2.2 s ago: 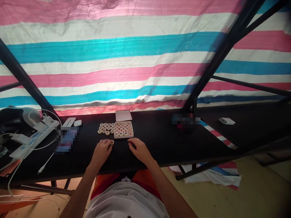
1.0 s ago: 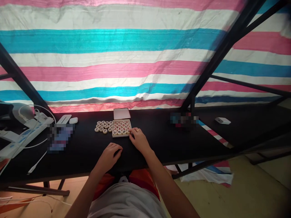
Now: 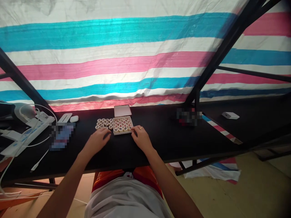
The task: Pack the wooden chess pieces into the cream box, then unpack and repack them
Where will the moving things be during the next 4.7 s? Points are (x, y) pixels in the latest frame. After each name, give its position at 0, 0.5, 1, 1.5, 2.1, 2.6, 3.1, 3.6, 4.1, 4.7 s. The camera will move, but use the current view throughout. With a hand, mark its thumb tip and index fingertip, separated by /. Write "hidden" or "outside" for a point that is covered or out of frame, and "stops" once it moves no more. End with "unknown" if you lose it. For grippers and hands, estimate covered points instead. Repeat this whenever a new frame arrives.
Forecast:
round wooden chess piece: (105, 129) (105, 129) (116, 124) stops
round wooden chess piece: hidden hidden hidden hidden hidden hidden (102, 129) (104, 128) (119, 125) (120, 125)
left hand: (110, 136)/(111, 135) (106, 133)/(107, 132) (117, 126)/(117, 127) (110, 123)/(112, 123) (110, 126)/(111, 126) (104, 128)/(104, 128) (105, 131)/(104, 130) (107, 130)/(106, 130) (121, 126)/(122, 126) (122, 127)/(122, 128)

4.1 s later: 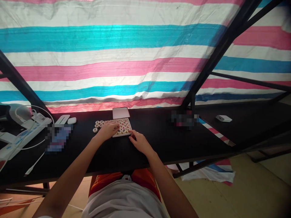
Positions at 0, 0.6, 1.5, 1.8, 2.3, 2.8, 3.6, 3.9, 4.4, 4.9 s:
round wooden chess piece: (95, 130) (95, 130) (95, 130) (96, 131) (98, 132) (118, 147) (120, 146) stops
left hand: (120, 127)/(121, 128) (120, 128)/(120, 130) (120, 129)/(121, 130) (102, 123)/(101, 123) (99, 135)/(100, 133) (120, 148)/(122, 145) (119, 148)/(122, 144) (119, 148)/(121, 143) (118, 146)/(120, 142) (119, 146)/(121, 149)
right hand: (130, 137)/(127, 132) (130, 137)/(127, 132) (130, 137)/(127, 132) (130, 137)/(128, 131) (131, 137)/(129, 130) (123, 146)/(119, 146) (123, 145)/(122, 145) (122, 145)/(121, 145) (123, 147)/(120, 143) (122, 144)/(120, 145)

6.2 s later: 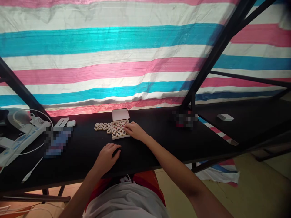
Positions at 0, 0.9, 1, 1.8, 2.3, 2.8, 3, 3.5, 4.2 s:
round wooden chess piece: (96, 128) (96, 129) (96, 129) (118, 122) hidden hidden hidden hidden hidden
round wooden chess piece: (97, 125) (97, 125) (97, 125) (97, 125) (97, 125) (97, 125) (96, 126) (111, 128) (114, 126)
left hand: (118, 149)/(121, 146) (99, 129)/(98, 129) (98, 130)/(98, 129) (120, 122)/(120, 123) (100, 127)/(100, 126) (98, 126)/(99, 125) (98, 126)/(99, 125) (115, 128)/(114, 128) (114, 129)/(115, 129)
right hand: (124, 129)/(124, 130) (133, 125)/(131, 124) (133, 125)/(131, 124) (129, 129)/(129, 127) (131, 127)/(128, 127) (133, 126)/(127, 125) (134, 126)/(126, 126) (134, 127)/(128, 124) (131, 125)/(127, 125)

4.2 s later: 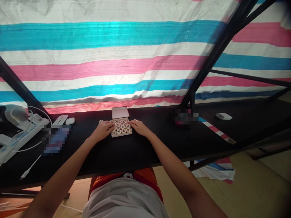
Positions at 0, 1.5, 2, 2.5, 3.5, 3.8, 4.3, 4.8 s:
round wooden chess piece: (100, 126) (100, 126) (100, 126) (100, 125) (110, 122) (117, 124) (118, 124) hidden
left hand: (114, 127)/(115, 127) (110, 125)/(111, 123) (99, 126)/(99, 124) (101, 126)/(100, 125) (113, 122)/(112, 122) (118, 124)/(119, 125) stops
right hand: (131, 123)/(126, 123) (131, 124)/(127, 124) (137, 127)/(128, 122) (137, 127)/(129, 122) (135, 125)/(130, 122) (133, 125)/(129, 123) (132, 124)/(129, 123) (133, 122)/(126, 121)

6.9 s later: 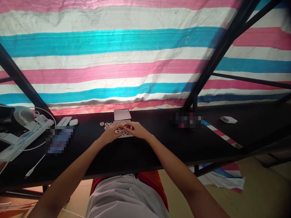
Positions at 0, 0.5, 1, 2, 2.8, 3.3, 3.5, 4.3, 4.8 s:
round wooden chess piece: (102, 124) (102, 124) (102, 124) (101, 125) (122, 126) hidden hidden hidden hidden
left hand: (124, 131)/(125, 129) (105, 124)/(105, 122) (103, 129)/(103, 124) (103, 125)/(102, 125) (124, 130)/(124, 130) (107, 123)/(108, 121) (104, 127)/(105, 125) (104, 128)/(107, 124) (105, 127)/(104, 128)
right hand: (125, 129)/(123, 127) (132, 123)/(132, 123) (127, 124)/(126, 124) (130, 122)/(128, 123) (125, 130)/(124, 129) (130, 123)/(130, 122) (129, 124)/(130, 124) stops

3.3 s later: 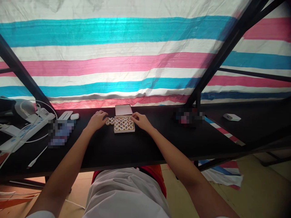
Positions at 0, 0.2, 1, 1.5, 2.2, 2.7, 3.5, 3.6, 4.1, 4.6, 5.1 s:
round wooden chess piece: (108, 119) (108, 119) (108, 119) (105, 121) (111, 117) (115, 119) stops
left hand: (108, 118)/(109, 115) (105, 121)/(106, 120) (105, 123)/(108, 119) (106, 122)/(105, 122) (113, 120)/(113, 116) (118, 119)/(118, 120) (117, 119)/(116, 120) (116, 119)/(116, 120) (119, 121)/(119, 119) (110, 125)/(109, 124) (109, 126)/(109, 125)

